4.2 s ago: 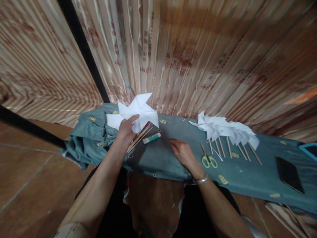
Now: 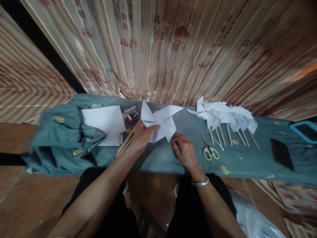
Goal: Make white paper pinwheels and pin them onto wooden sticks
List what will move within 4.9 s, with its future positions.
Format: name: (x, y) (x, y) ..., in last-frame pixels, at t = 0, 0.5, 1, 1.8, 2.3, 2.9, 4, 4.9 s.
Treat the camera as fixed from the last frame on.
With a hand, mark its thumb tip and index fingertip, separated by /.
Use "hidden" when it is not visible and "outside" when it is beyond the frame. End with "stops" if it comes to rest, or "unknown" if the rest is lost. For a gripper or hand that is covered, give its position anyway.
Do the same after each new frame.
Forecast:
white paper pinwheel: (159, 124) (163, 126) (163, 127) (171, 132) stops
left hand: (163, 126)/(158, 123) (167, 129)/(161, 125) (167, 130)/(162, 126) (174, 135)/(171, 131) (174, 136)/(172, 134) (174, 136)/(172, 134) (174, 137)/(172, 133) (173, 138)/(172, 137)
right hand: (174, 142)/(171, 142) (174, 142)/(171, 143) (175, 142)/(172, 143) (177, 139)/(176, 139) stops

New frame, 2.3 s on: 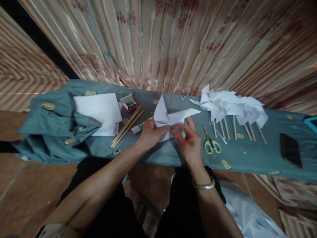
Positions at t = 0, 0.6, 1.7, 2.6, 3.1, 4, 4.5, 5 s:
white paper pinwheel: (169, 124) (169, 124) (169, 125) (170, 125) (170, 125) (173, 126) (175, 128) (178, 135)
small metal thumbtack: (171, 128) (171, 128) (171, 128) (172, 129) (172, 129) (175, 130) (175, 130) (178, 137)
left hand: (172, 127)/(170, 125) (172, 127)/(170, 125) (172, 128)/(170, 124) (171, 129)/(170, 128) (172, 130)/(171, 128) (177, 131)/(173, 130) (179, 132)/(175, 127) (183, 139)/(178, 133)
right hand: (174, 129)/(172, 130) (173, 129)/(172, 130) (174, 130)/(173, 130) (174, 131)/(173, 131) (174, 131)/(173, 132) (175, 132)/(177, 132) (189, 130)/(190, 122) (180, 137)/(180, 134)

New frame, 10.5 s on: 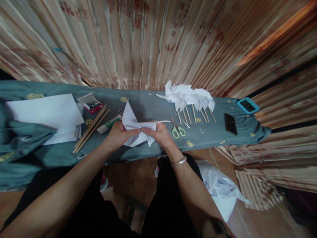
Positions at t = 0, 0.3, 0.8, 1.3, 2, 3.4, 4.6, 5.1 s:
left hand: (142, 131)/(139, 127) (142, 131)/(139, 127) (141, 129)/(138, 126) (139, 130)/(137, 128) (137, 131)/(136, 128) (119, 119)/(123, 121) (99, 121)/(102, 120) (101, 123)/(103, 122)

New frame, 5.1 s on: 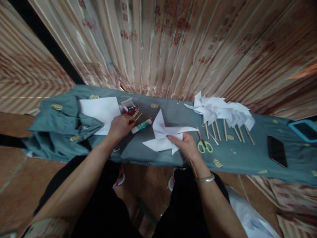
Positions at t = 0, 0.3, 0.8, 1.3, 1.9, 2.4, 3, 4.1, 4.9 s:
white paper pinwheel: (166, 135) (166, 135) (166, 145) (171, 147) (174, 146) (174, 147) (173, 147) (173, 146) (166, 147)
wooden stick: (130, 127) (134, 128) (143, 130) (162, 139) (165, 142) (166, 143) (165, 144) (165, 144) (155, 176)
small metal thumbtack: (166, 136) (166, 136) (165, 140) (164, 145) (169, 146) (168, 146) (168, 146) hidden hidden
right hand: (167, 137)/(167, 134) (167, 137)/(167, 135) (171, 148)/(169, 147) (182, 151)/(176, 147) (184, 149)/(181, 144) (183, 150)/(181, 144) (183, 151)/(180, 145) (181, 147)/(178, 144) (170, 147)/(169, 144)

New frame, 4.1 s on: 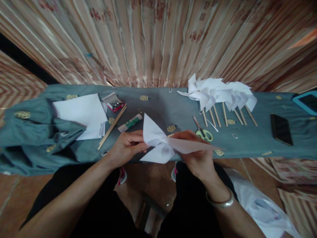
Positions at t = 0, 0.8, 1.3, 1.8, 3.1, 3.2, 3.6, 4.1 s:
white paper pinwheel: (165, 143) (160, 143) (155, 149) stops
wooden stick: (150, 145) (147, 175) (145, 192) (149, 187) (152, 187) stops
left hand: (154, 145)/(150, 152) (156, 159)/(155, 158) (157, 169)/(153, 165) (157, 166)/(155, 165) (157, 169)/(160, 167) (157, 168)/(159, 167) (158, 168)/(159, 167) (158, 171)/(157, 169)
right hand: (175, 143)/(171, 140) (164, 143)/(163, 140) (158, 150)/(159, 149) (159, 149)/(160, 146) (158, 150)/(160, 146) (157, 151)/(159, 145) (157, 150)/(158, 143) (155, 155)/(157, 144)

